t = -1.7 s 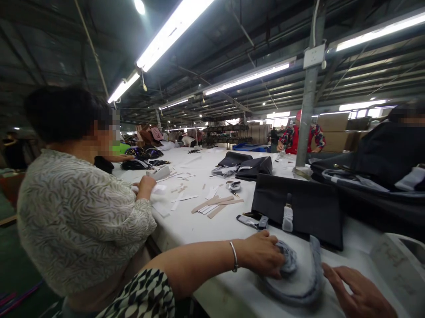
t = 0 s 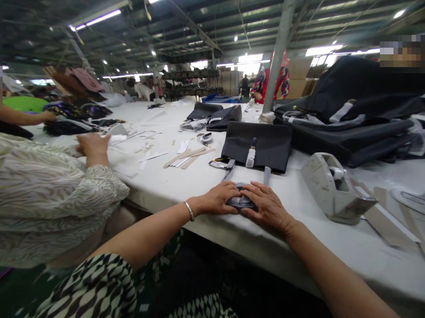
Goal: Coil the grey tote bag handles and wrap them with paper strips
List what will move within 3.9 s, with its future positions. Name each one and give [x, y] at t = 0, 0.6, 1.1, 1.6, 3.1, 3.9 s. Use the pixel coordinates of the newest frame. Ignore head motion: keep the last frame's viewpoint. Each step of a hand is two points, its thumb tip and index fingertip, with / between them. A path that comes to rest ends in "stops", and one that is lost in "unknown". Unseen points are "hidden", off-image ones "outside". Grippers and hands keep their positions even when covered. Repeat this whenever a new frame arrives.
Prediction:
grey plastic-wrapped bag strap: [242, 199] [236, 197] [240, 195] [241, 200] [250, 202] [251, 200]
left hand: [236, 213]/[241, 197] [226, 214]/[227, 186] [218, 194]/[230, 189] [218, 202]/[230, 191] [242, 217]/[246, 209] [242, 213]/[248, 207]
right hand: [245, 207]/[242, 191] [244, 207]/[242, 199] [244, 208]/[242, 199] [244, 212]/[241, 203] unknown

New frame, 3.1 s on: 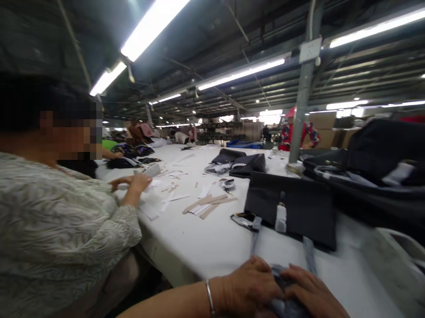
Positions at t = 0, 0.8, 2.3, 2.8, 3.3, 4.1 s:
grey plastic-wrapped bag strap: [282, 287] [285, 285] [284, 287] [284, 286] [286, 289] [265, 245]
brown and white paper strip: hidden hidden outside outside outside [282, 298]
left hand: [273, 313]/[278, 299] [271, 305]/[280, 296] [273, 307]/[278, 291] [272, 306]/[278, 290] [274, 308]/[280, 293] [259, 258]/[258, 253]

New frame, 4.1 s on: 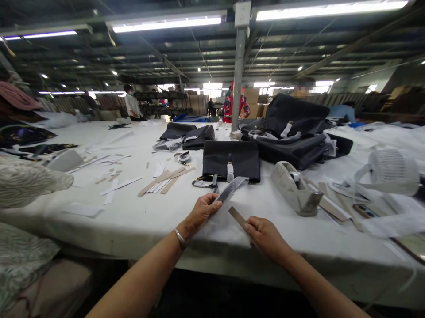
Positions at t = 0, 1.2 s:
grey plastic-wrapped bag strap: [226, 193] [236, 211]
brown and white paper strip: [239, 219] [238, 235]
left hand: [223, 202]/[222, 200] [235, 230]/[238, 217]
right hand: [245, 223]/[248, 234] [241, 209]/[237, 212]

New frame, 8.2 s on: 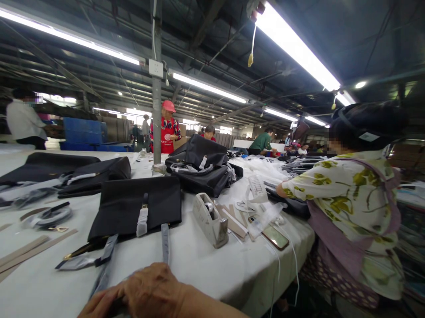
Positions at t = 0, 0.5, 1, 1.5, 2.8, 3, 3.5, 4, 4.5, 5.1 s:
grey plastic-wrapped bag strap: [126, 292] [131, 286] [124, 296] [131, 300] [129, 298] [130, 298] [128, 296] stops
brown and white paper strip: hidden hidden outside outside outside outside [122, 316] [124, 310] outside [123, 311]
right hand: [117, 316]/[123, 296] [118, 316]/[123, 297] outside/[121, 308] outside/[135, 313] outside outside [131, 298]/[127, 304] [132, 291]/[130, 293] outside [129, 306]/[130, 314]

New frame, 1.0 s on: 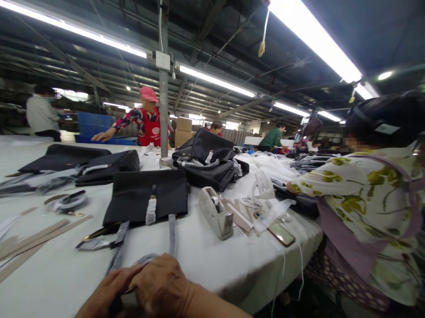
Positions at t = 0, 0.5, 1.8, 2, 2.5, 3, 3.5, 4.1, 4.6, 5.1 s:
brown and white paper strip: [130, 300] [141, 294] [135, 308] [137, 294] [140, 288] [141, 284] [139, 292] [141, 284] [142, 270] [144, 275]
left hand: [137, 294]/[142, 264] [138, 314]/[146, 282] [126, 314]/[149, 266] [139, 307]/[148, 263] [136, 312]/[150, 266] [137, 312]/[151, 266] [140, 307]/[148, 267] [142, 301]/[144, 283] [138, 287]/[142, 274] [140, 281]/[142, 281]
right hand: [134, 292]/[139, 282] [156, 293]/[152, 287] [149, 313]/outside [157, 300]/[137, 298] [147, 274]/[144, 279] [148, 269]/[146, 270] [141, 302]/[142, 292] [145, 280]/[147, 288] [146, 278]/[150, 272] [144, 281]/[145, 271]

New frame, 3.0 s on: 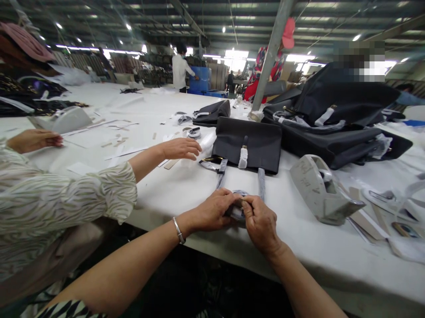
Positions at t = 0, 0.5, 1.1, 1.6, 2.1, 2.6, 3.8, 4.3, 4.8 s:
brown and white paper strip: [238, 208] [238, 213] [237, 208] [237, 199] [236, 203] [236, 203] [238, 209] [231, 215] [228, 215]
left hand: [233, 223]/[244, 201] [234, 221]/[241, 200] [238, 220]/[238, 209] [236, 209]/[237, 202] [233, 205]/[233, 205] unknown
right hand: [246, 202]/[242, 201] [242, 222]/[244, 216] [241, 208]/[241, 213] [239, 206]/[241, 204] [238, 207]/[238, 201] [237, 208]/[237, 205] [233, 209]/[234, 208] [234, 224]/[239, 227] [232, 225]/[235, 224]

